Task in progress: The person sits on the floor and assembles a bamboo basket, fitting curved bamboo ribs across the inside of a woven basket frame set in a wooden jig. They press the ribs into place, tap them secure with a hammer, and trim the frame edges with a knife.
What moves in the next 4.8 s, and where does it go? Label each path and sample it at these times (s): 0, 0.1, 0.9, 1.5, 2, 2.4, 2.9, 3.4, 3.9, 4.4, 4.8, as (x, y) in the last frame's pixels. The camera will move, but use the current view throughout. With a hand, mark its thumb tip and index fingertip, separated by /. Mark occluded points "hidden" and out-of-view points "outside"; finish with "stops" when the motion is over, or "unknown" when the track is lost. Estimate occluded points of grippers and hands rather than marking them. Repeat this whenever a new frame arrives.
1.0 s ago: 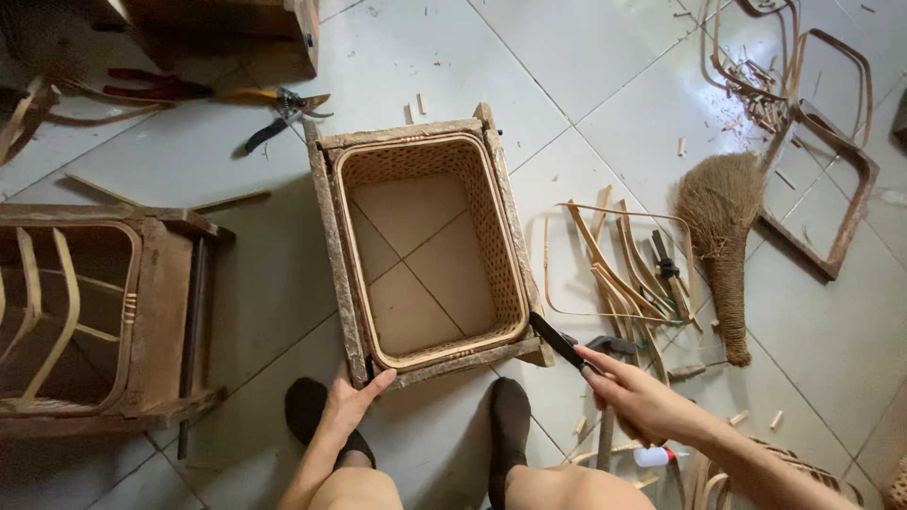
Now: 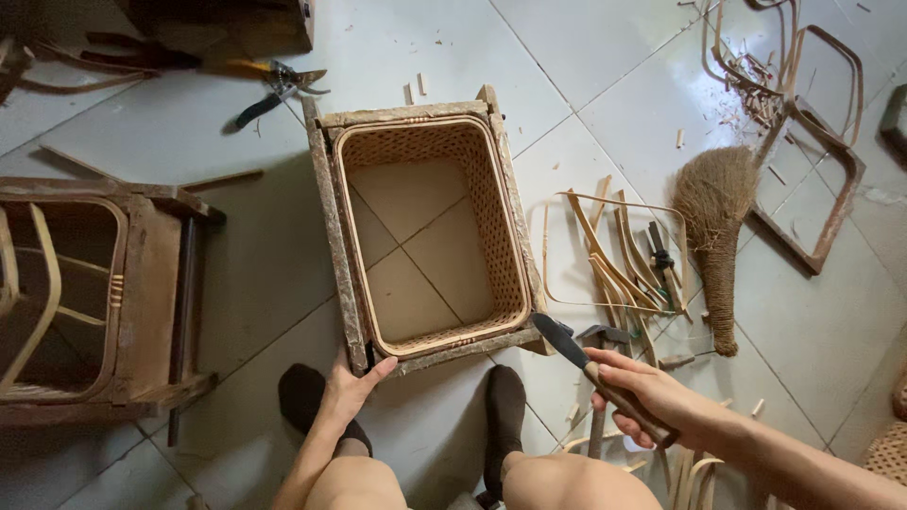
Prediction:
knife with dark blade and wooden handle: (601, 378) (601, 378) (601, 381) (572, 347) (570, 343) (572, 355) (611, 365) (578, 412) (583, 408) (595, 401) (584, 396)
left hand: (392, 363)/(365, 333) (392, 363)/(366, 332) (392, 359)/(370, 332) (391, 359)/(367, 335) (389, 358)/(367, 335) (396, 362)/(340, 308) (475, 347)/(469, 338) stops
right hand: (603, 365)/(585, 348) (596, 366)/(580, 350) (592, 385)/(571, 366) (575, 360)/(542, 337) (585, 353)/(534, 334) (570, 378)/(544, 344) (610, 370)/(608, 370) (571, 389)/(547, 384) (562, 384)/(557, 388) (574, 377)/(563, 381) (560, 364)/(546, 360)

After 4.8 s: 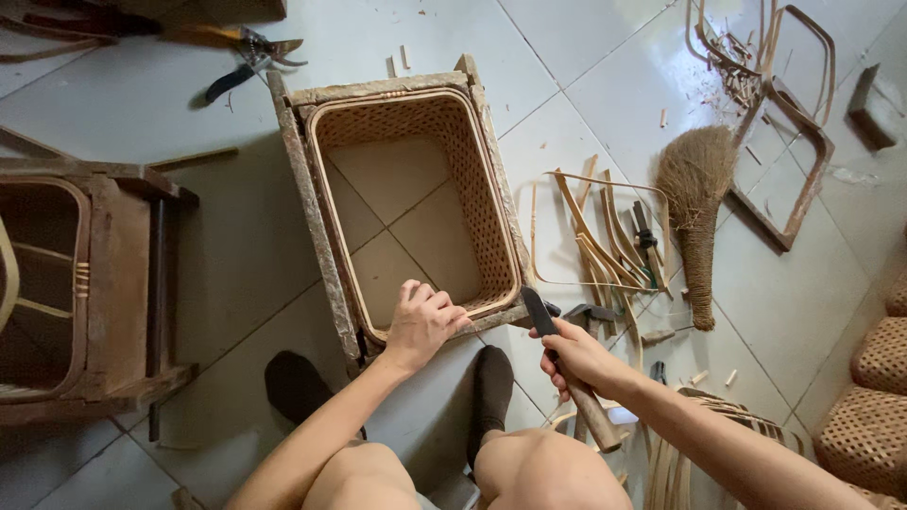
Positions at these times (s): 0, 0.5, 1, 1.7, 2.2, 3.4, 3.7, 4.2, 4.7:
knife with dark blade and wooden handle: (568, 370) (556, 370) (570, 367) (497, 329) (504, 339) (586, 309) (591, 319) (615, 331) (568, 382)
left hand: (467, 322)/(458, 317) (467, 322)/(458, 319) (454, 310)/(452, 304) (386, 343)/(383, 330) stops
right hand: (545, 339)/(531, 336) (532, 338)/(533, 336) (541, 340)/(530, 338) (467, 343)/(443, 329) (493, 347)/(447, 329) (549, 311)/(542, 297) (548, 319)/(539, 301) (560, 316)/(551, 302) (535, 331)/(524, 336)

